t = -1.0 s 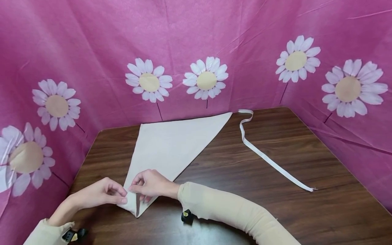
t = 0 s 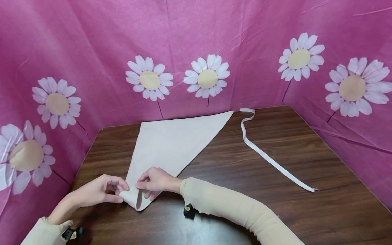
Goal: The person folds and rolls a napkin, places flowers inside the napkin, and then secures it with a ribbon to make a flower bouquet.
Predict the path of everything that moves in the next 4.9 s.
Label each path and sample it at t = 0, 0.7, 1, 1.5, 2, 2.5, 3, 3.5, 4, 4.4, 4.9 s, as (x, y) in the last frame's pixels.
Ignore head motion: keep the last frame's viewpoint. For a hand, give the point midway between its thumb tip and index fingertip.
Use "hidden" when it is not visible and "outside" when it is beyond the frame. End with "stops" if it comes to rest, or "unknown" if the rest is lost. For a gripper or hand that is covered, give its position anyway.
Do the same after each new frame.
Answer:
left hand: (125, 199) (126, 199) (127, 196) (129, 192) (127, 192) (126, 193) (130, 198) (133, 199) stops
right hand: (138, 189) (135, 197) (134, 196) (132, 199) (133, 190) (137, 188) (138, 190) (140, 190) (142, 190) (141, 190) (139, 196)

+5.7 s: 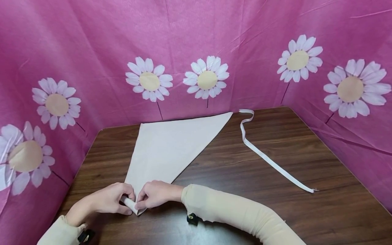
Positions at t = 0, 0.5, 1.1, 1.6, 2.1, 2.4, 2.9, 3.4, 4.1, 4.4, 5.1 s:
left hand: (132, 213) (134, 207) (132, 208) (134, 204) (134, 208) (134, 205) (137, 202) (140, 204) (140, 201) (141, 196) (144, 199)
right hand: (139, 211) (141, 211) (137, 208) (139, 209) (141, 209) (139, 211) (144, 208) (149, 204) (147, 205) (151, 199) (153, 197)

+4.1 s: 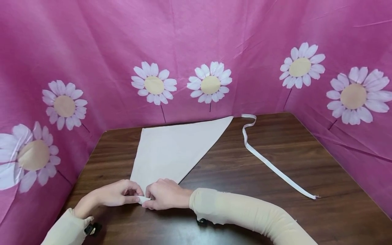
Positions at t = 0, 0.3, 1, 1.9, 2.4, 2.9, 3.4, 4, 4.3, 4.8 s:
cream cloth napkin: (169, 154) (169, 154) (169, 154) (169, 155) (169, 155) (169, 156) (171, 157) (173, 160) (176, 162) (177, 164)
left hand: (142, 203) (143, 197) (146, 200) (146, 191) (148, 194) (150, 191) (152, 195) (159, 194) (165, 197) (169, 207)
right hand: (149, 207) (152, 201) (155, 199) (157, 194) (156, 196) (158, 196) (164, 192) (170, 195) (177, 198) (183, 201)

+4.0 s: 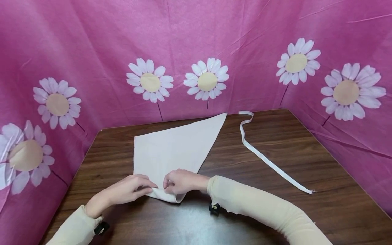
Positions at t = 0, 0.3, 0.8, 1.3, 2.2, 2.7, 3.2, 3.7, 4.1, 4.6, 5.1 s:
cream cloth napkin: (171, 158) (174, 160) (175, 162) (175, 162) (176, 161) (179, 162) (181, 163) (183, 163) (185, 163) stops
left hand: (157, 192) (164, 195) (168, 205) (169, 200) (172, 195) (176, 196) (182, 194) (185, 194) (187, 196) (191, 194) (194, 188)
right hand: (169, 193) (176, 196) (181, 198) (182, 199) (186, 196) (190, 193) (198, 202) (200, 198) (203, 195) (206, 194) (206, 199)

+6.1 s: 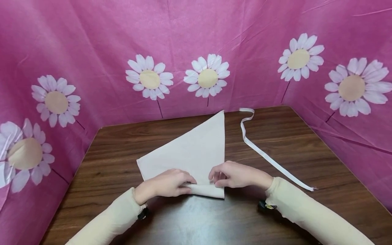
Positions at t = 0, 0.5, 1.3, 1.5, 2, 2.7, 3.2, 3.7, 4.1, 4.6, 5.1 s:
cream cloth napkin: (190, 162) (190, 162) (191, 160) (191, 160) (192, 158) (194, 157) (194, 155) stops
left hand: (198, 191) (201, 188) (200, 186) (201, 184) (202, 175) (204, 173) (204, 172) (206, 171) stops
right hand: (217, 187) (219, 193) (218, 181) (218, 178) (222, 175) (222, 176) (223, 170) (221, 174) (222, 170) (222, 162) (225, 173)

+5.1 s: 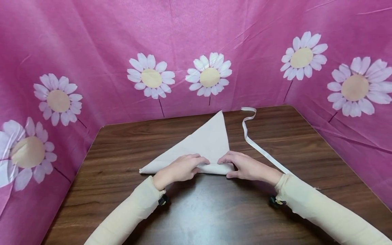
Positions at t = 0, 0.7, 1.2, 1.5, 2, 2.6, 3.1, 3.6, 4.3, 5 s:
cream cloth napkin: (198, 152) (198, 152) (200, 153) (200, 152) (200, 153) (200, 154) (200, 154) (199, 160) stops
right hand: (227, 172) (228, 163) (229, 162) (229, 158) (227, 165) (228, 159) (229, 157) (227, 171) (225, 168) (228, 171)

